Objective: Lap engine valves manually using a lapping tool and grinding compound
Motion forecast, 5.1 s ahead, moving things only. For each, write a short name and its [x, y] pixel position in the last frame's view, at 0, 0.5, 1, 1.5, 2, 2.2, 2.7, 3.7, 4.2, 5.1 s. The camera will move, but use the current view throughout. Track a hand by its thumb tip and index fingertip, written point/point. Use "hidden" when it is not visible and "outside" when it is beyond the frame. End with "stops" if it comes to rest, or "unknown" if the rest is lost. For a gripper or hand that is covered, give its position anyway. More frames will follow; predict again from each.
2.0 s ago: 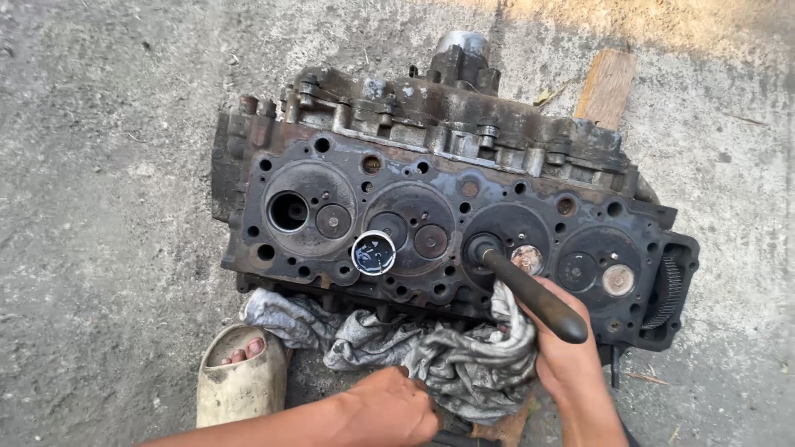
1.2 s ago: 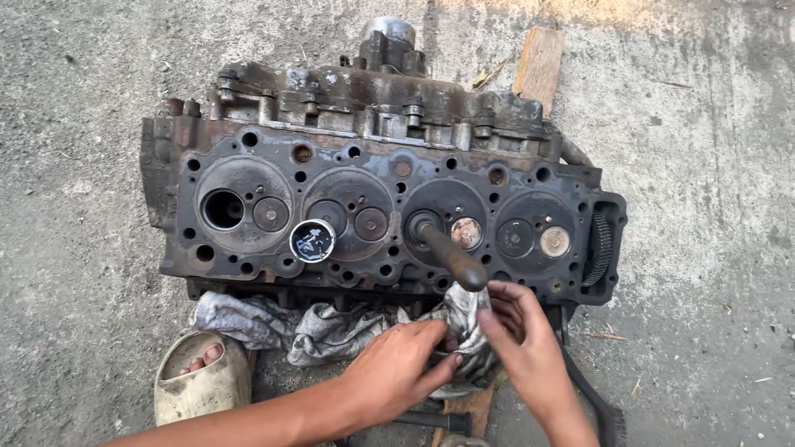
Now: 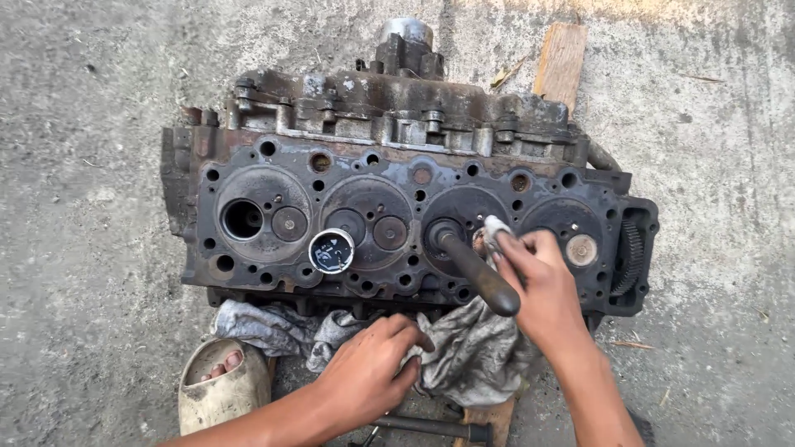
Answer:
dirty grey rag: [478, 348] [471, 342] [465, 347] [446, 357] [438, 354] [437, 347] [448, 341] [466, 362] [439, 341] [423, 351]
left hand: [412, 365]/[424, 351] [408, 372]/[420, 360] [409, 375]/[419, 364] [387, 379]/[399, 367] [382, 375]/[395, 363] [385, 378]/[395, 365] [397, 377]/[411, 364] [441, 381]/[439, 358] [433, 337]/[440, 308] [382, 370]/[406, 344]
right hand: [497, 262]/[496, 240] [491, 283]/[478, 241] [482, 278]/[491, 253] [455, 297]/[455, 280] [434, 293]/[439, 275] [432, 288]/[436, 270] [477, 314]/[457, 294] [495, 365]/[487, 347] [442, 357]/[435, 324] [424, 280]/[430, 263]

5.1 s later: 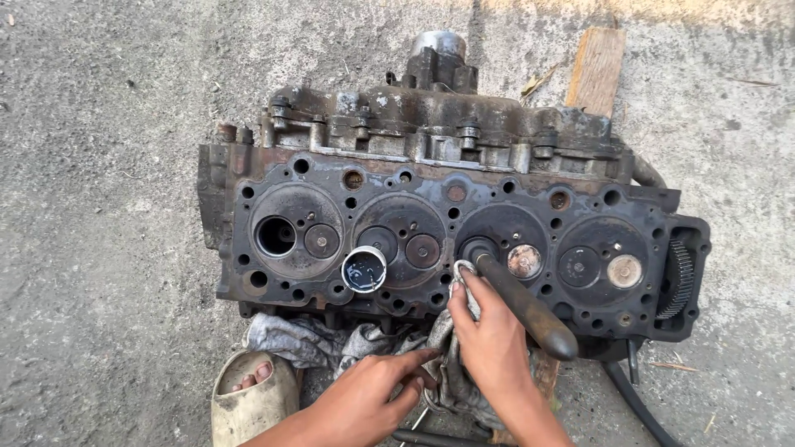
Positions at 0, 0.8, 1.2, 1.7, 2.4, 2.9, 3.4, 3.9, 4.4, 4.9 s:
dirty grey rag: [453, 366] [475, 378] [501, 364] [498, 357] [493, 363] [499, 360] [478, 367] [435, 343] [437, 350] [546, 419]
left hand: [411, 386]/[435, 358] [421, 404]/[445, 377] [415, 407]/[435, 383] [422, 404]/[442, 380] [426, 404]/[446, 382] [432, 414]/[453, 393] [433, 418]/[451, 396] [429, 419]/[447, 403] [410, 422]/[437, 398] [474, 315]/[483, 245]
right hand: [455, 293]/[462, 273] [492, 311]/[484, 276] [525, 268]/[494, 239] [492, 252]/[461, 257] [503, 252]/[481, 239] [508, 271]/[508, 258] [474, 309]/[468, 313] [441, 317]/[454, 259] [444, 320]/[437, 268] [579, 278]/[563, 216]

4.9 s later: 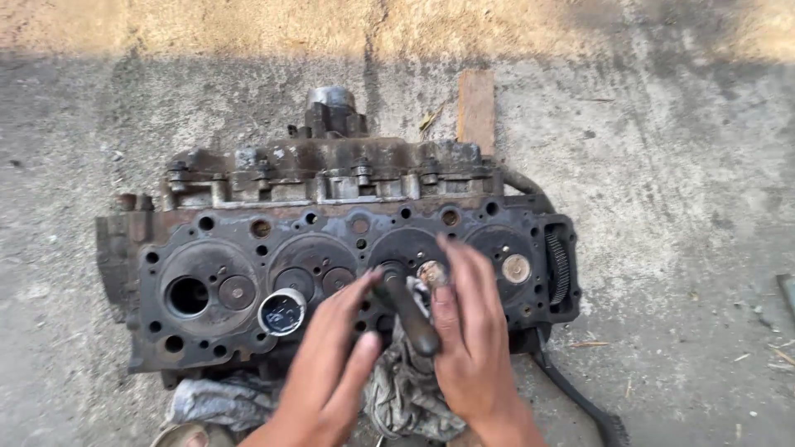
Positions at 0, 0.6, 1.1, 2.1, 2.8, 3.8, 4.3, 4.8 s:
dirty grey rag: [405, 385] [405, 385] [405, 385] [405, 385] [405, 385] [391, 338] [319, 377] [396, 421]
dark-handled valve lapping tool: [410, 313] [418, 296] [397, 309] [424, 302] [393, 304] [438, 274] [428, 285] [455, 257]
left hand: [374, 341]/[375, 279] [421, 327]/[412, 246] [381, 261]/[384, 183] [434, 309]/[423, 234] [387, 219]/[381, 181] [444, 293]/[455, 268] [428, 304]/[437, 282] [425, 280]/[443, 231]
right hand: [443, 288]/[435, 241] [456, 246]/[440, 179] [402, 378]/[400, 256] [455, 267]/[437, 191] [407, 295]/[380, 235] [376, 363]/[373, 358] [296, 393]/[294, 370] [461, 258]/[440, 246]

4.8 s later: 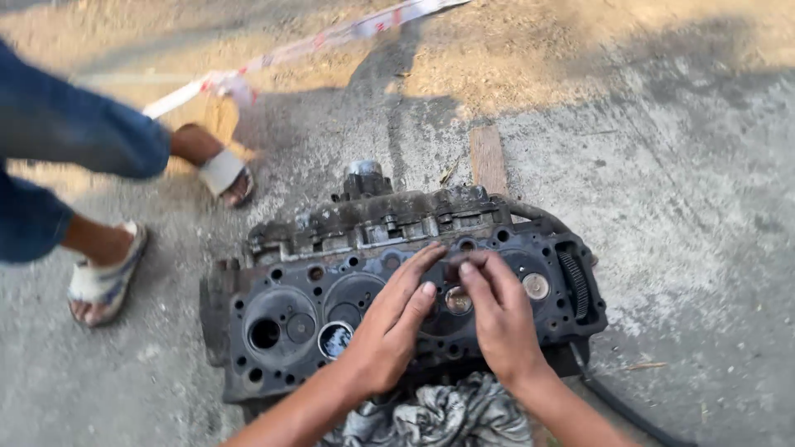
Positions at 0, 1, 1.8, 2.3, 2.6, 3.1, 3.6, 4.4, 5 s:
dark-handled valve lapping tool: [457, 269] [422, 298] [425, 310] [410, 323] [421, 309] [411, 317] [389, 314] [414, 303] [429, 309]
left hand: [429, 289]/[443, 251] [418, 298]/[414, 245] [420, 303]/[418, 255] [385, 262]/[389, 219] [409, 293]/[417, 244] [387, 256]/[393, 217] [359, 238]/[362, 201] [399, 284]/[406, 238] [389, 289]/[406, 258]
right hand: [466, 272]/[449, 266] [427, 240]/[423, 201] [434, 256]/[430, 213] [410, 290]/[399, 239] [432, 252]/[424, 211] [414, 283]/[406, 232] [394, 302]/[384, 246] [438, 241]/[402, 207] [423, 320]/[426, 291]

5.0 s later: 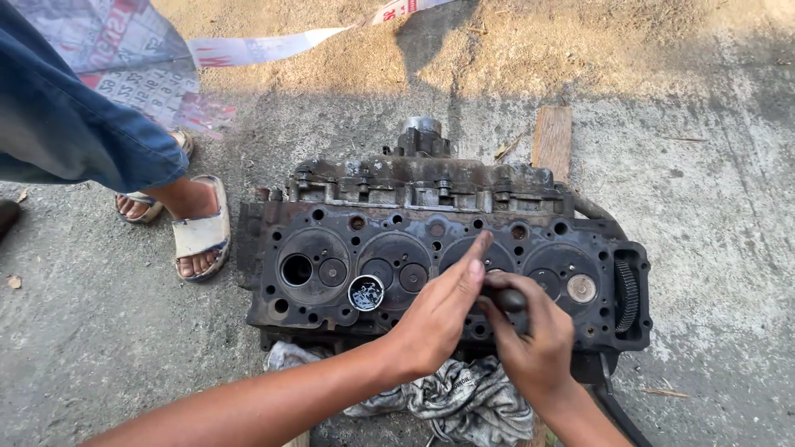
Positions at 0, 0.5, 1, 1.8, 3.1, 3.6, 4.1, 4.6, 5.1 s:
dark-handled valve lapping tool: [501, 297] [503, 300] [491, 296] [501, 290] [498, 293] [482, 298] [493, 298] [489, 299] [476, 292]
left hand: [476, 265]/[485, 237] [473, 268]/[484, 255] [500, 272]/[496, 217] [518, 275]/[503, 217] [513, 248]/[509, 196] [489, 237]/[482, 189] [509, 303]/[498, 239] [503, 279]/[498, 221] [478, 213]/[467, 169]
right hand: [485, 305]/[500, 277] [479, 303]/[497, 282] [508, 262]/[497, 208] [538, 233]/[533, 181] [496, 278]/[498, 217] [496, 291]/[487, 234] [510, 251]/[510, 204] [512, 264]/[509, 207] [488, 277]/[480, 209]

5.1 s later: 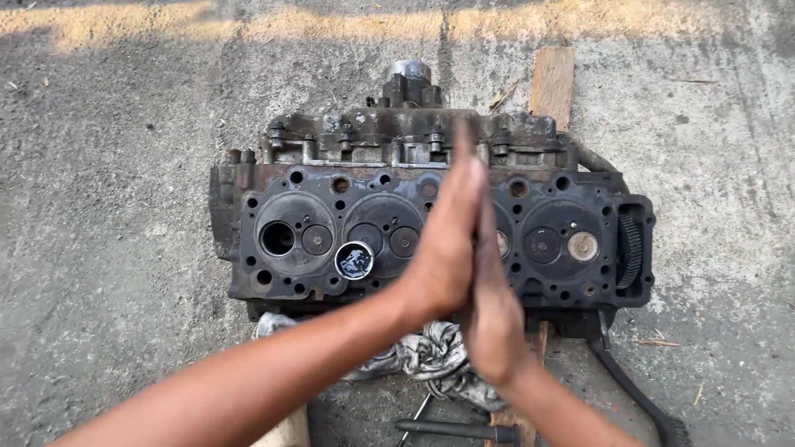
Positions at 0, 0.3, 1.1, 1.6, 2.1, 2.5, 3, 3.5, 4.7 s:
dark-handled valve lapping tool: [471, 255] [475, 256] [474, 256] [479, 258] [492, 256] [507, 256] [485, 266] [475, 259] [489, 255]
left hand: [475, 168]/[463, 119] [477, 162]/[466, 122] [436, 272]/[427, 228] [432, 224]/[440, 204] [491, 191]/[483, 145] [550, 262]/[523, 173] [497, 220]/[483, 162] [484, 182]/[476, 129] [501, 225]/[489, 179]
right hand: [486, 239]/[477, 164] [492, 249]/[471, 182] [531, 268]/[512, 173] [468, 274]/[478, 245] [515, 221]/[502, 154] [559, 176]/[544, 127] [499, 237]/[501, 173] [487, 246]/[492, 166] [521, 192]/[507, 153]

